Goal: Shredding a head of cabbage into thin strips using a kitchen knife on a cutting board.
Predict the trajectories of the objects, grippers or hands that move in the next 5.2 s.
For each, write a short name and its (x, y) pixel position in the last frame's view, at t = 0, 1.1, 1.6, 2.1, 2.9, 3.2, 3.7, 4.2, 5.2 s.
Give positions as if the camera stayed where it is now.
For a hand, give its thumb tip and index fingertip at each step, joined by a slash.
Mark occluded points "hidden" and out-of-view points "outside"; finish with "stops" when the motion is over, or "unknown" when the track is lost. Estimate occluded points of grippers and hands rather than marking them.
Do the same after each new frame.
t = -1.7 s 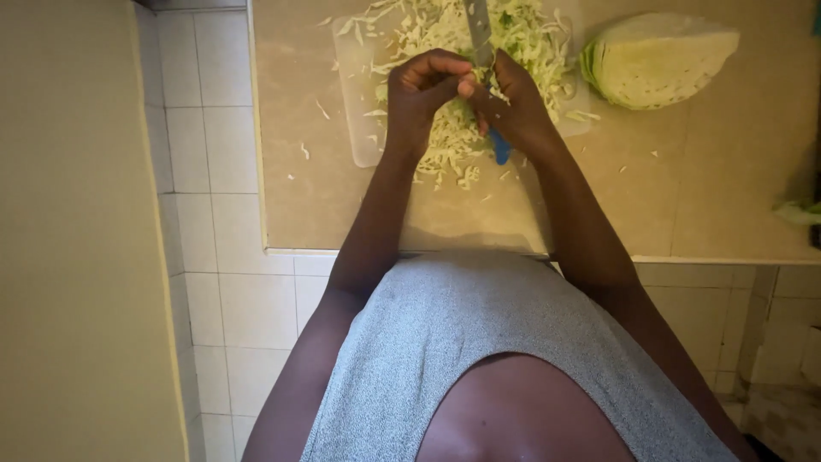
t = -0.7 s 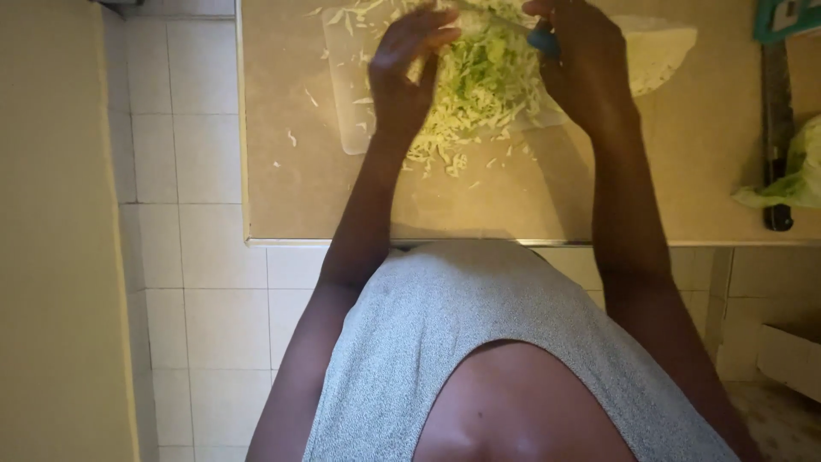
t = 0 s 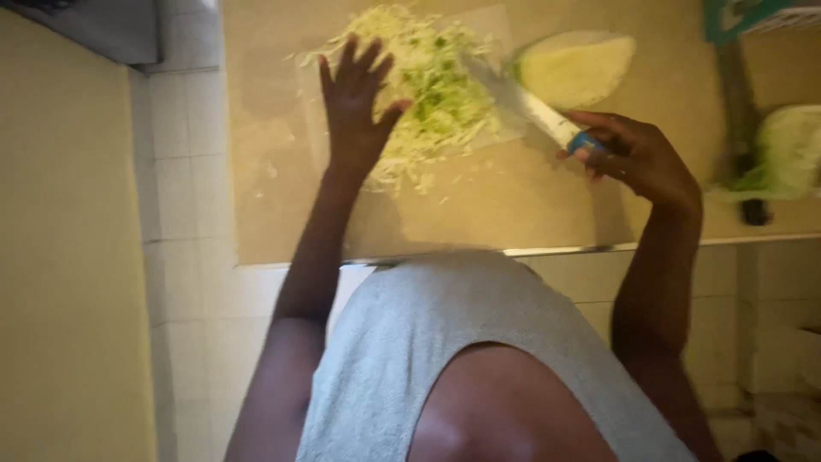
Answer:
blue-handled kitchen knife: (544, 118) (657, 58) (417, 37) (400, 64) (383, 62) (376, 75) (373, 57) (400, 35) hidden
large pale cabbage wedge: (575, 69) (596, 37) (363, 31) (374, 57) (372, 60) (374, 54) (362, 45) (363, 38) (361, 59)
left hand: (410, 99)/(393, 60) outside (358, 64)/(314, 22) (341, 47)/(333, 29) (321, 31)/(344, 23) (309, 33)/(339, 26) (299, 30)/(340, 26) (305, 18)/(346, 34) (260, 77)/(297, 84)
right hand: (580, 156)/(570, 115) (619, 52)/(634, 52) (420, 74)/(423, 78) (404, 51)/(418, 78) (396, 53)/(408, 84) (386, 83)/(397, 102) (383, 65)/(398, 81) (409, 31)/(421, 61) (385, 40)/(402, 56)

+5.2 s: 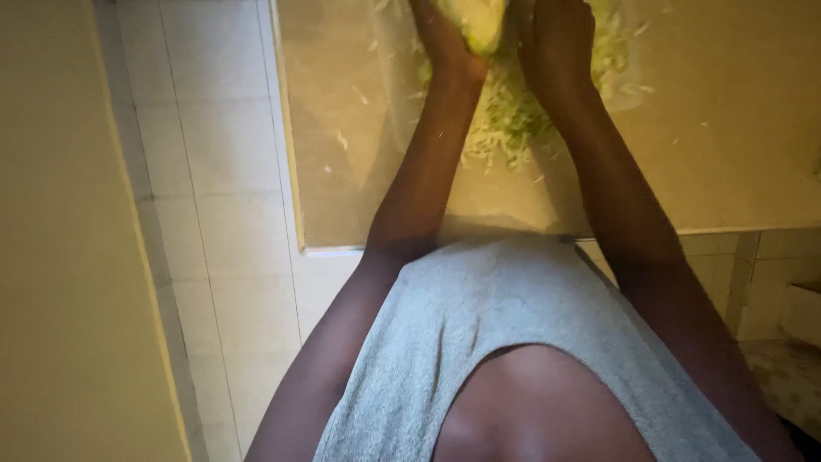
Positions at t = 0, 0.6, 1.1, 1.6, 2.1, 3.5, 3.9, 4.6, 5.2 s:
blue-handled kitchen knife: hidden hidden (470, 55) outside (472, 50) hidden (506, 40) (581, 33) (604, 67)
large pale cabbage wedge: (473, 18) (481, 16) outside (475, 6) (500, 5) (485, 12) (494, 13) outside outside
left hand: (360, 43)/(378, 42) (397, 7)/(403, 11) outside/(416, 17) outside outside (409, 4)/(414, 3) outside outside outside
right hand: outside/(531, 18) outside/(543, 26) (499, 82)/(512, 96) outside/(546, 6) (503, 84)/(515, 105) outside (515, 54)/(530, 58) (636, 57)/(633, 53) (649, 76)/(655, 77)

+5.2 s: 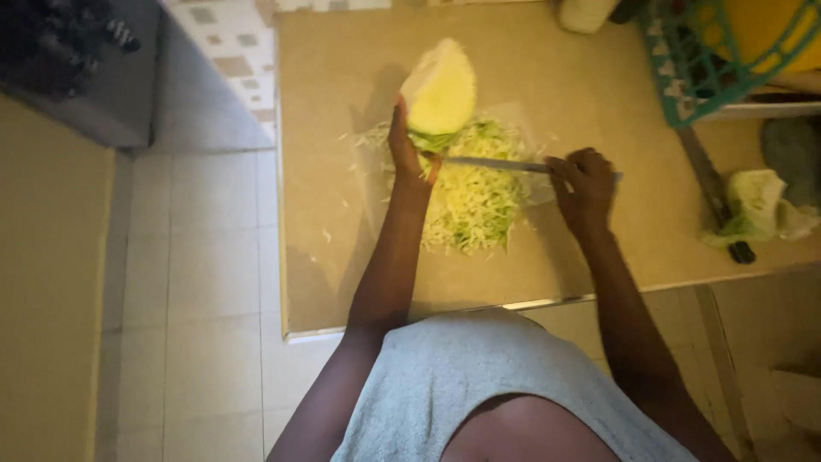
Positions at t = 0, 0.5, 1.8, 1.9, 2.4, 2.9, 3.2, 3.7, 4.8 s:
blue-handled kitchen knife: (516, 166) (500, 147) (529, 115) (524, 118) (509, 132) (488, 133) (456, 136) (487, 119) (490, 122)
large pale cabbage wedge: (440, 92) (467, 98) (449, 121) (448, 123) (458, 133) (449, 133) (433, 124) stops
left hand: (395, 103)/(411, 93) (432, 114)/(433, 93) (454, 147)/(417, 105) (452, 147)/(430, 119) (467, 148)/(468, 124) (456, 141)/(458, 138) (435, 137)/(441, 131) (437, 134)/(444, 113) (442, 135)/(449, 114)
right hand: (546, 169)/(549, 168) (483, 154)/(487, 149) (526, 133)/(513, 121) (517, 142)/(506, 139) (478, 158)/(490, 140) (474, 152)/(482, 161) (473, 154)/(479, 190) (459, 156)/(471, 121) (459, 161)/(471, 111)

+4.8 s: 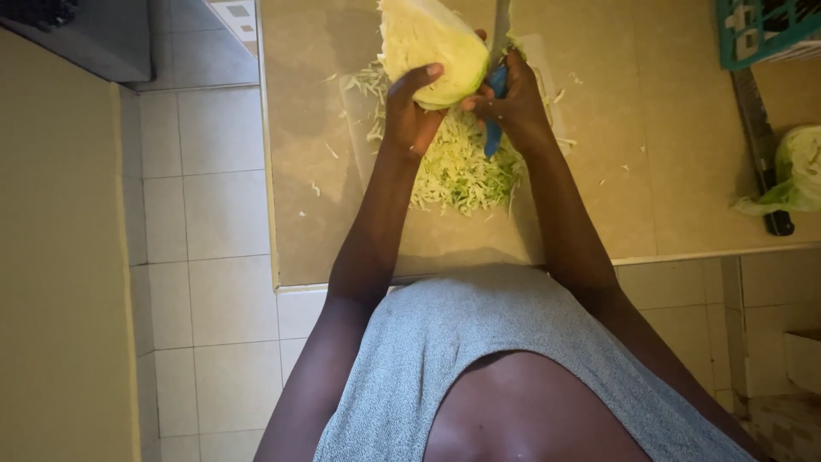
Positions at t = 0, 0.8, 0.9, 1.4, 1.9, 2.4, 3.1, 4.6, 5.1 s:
blue-handled kitchen knife: (499, 51) (461, 64) (459, 68) (509, 53) (493, 64) (481, 64) (490, 90) (519, 54) (513, 39)
large pale cabbage wedge: (432, 51) (432, 48) (427, 48) (443, 53) (441, 59) (436, 63) (410, 92) (428, 106) (422, 105)
left hand: (437, 69)/(450, 41) (442, 64)/(449, 65) (433, 64)/(435, 64) (448, 72)/(473, 58) (456, 75)/(457, 78) (462, 100)/(471, 77) (422, 129)/(390, 76) (455, 144)/(412, 83) (450, 138)/(409, 79)
right hand: (458, 102)/(478, 36) (469, 96)/(491, 127) (479, 92)/(484, 142) (466, 104)/(490, 38) (476, 98)/(482, 117) (487, 98)/(486, 121) (503, 69)/(489, 77) (520, 69)/(492, 87) (503, 75)/(483, 86)

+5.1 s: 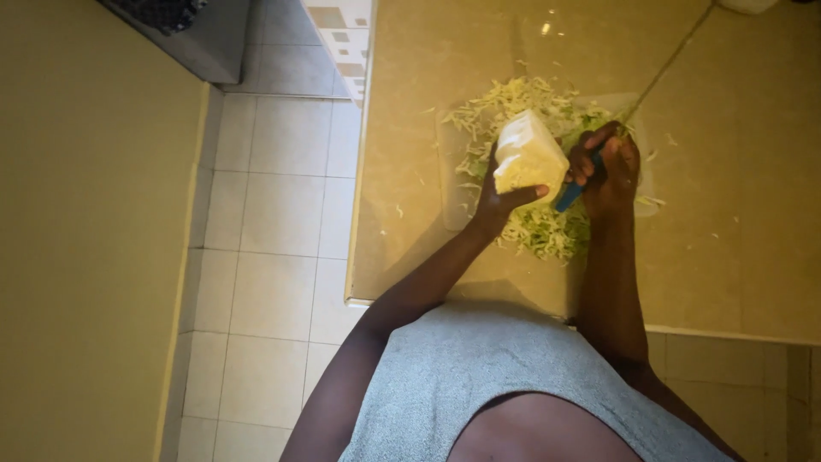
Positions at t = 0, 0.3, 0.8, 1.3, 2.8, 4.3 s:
blue-handled kitchen knife: (634, 110) (631, 107) (646, 116) (646, 105) (675, 101) (659, 99)
large pale cabbage wedge: (529, 157) (529, 151) (527, 156) (525, 153) (527, 128) (526, 145)
left hand: (553, 191)/(518, 131) (555, 188)/(516, 125) (556, 191)/(515, 129) (545, 189)/(509, 134) (540, 160)/(522, 105) (546, 182)/(516, 120)
right hand: (618, 142)/(591, 147) (616, 138)/(589, 146) (631, 143)/(603, 149) (625, 140)/(599, 144) (656, 119)/(637, 129) (636, 127)/(614, 134)

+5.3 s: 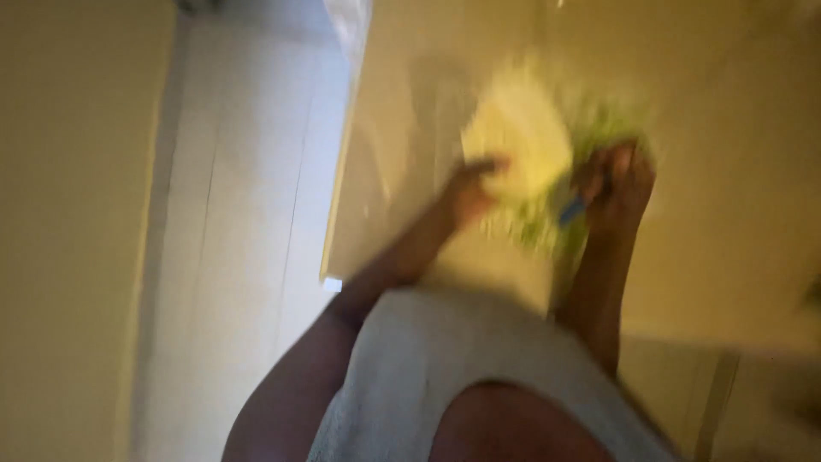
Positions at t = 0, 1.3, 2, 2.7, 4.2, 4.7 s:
blue-handled kitchen knife: (622, 164) (630, 156) (605, 155) (572, 145) (615, 141) (614, 137)
large pale cabbage wedge: (517, 141) (564, 151) (568, 145) (542, 134) stops
left hand: (498, 166)/(506, 158) (572, 194)/(567, 137) (574, 185)/(573, 138) (564, 172)/(546, 127) (560, 169)/(552, 135) (563, 158)/(557, 120)
right hand: (627, 158)/(605, 159) (610, 163)/(613, 175) (577, 175)/(581, 177) (564, 176)/(569, 216) (586, 173)/(583, 174) (605, 162)/(571, 148)

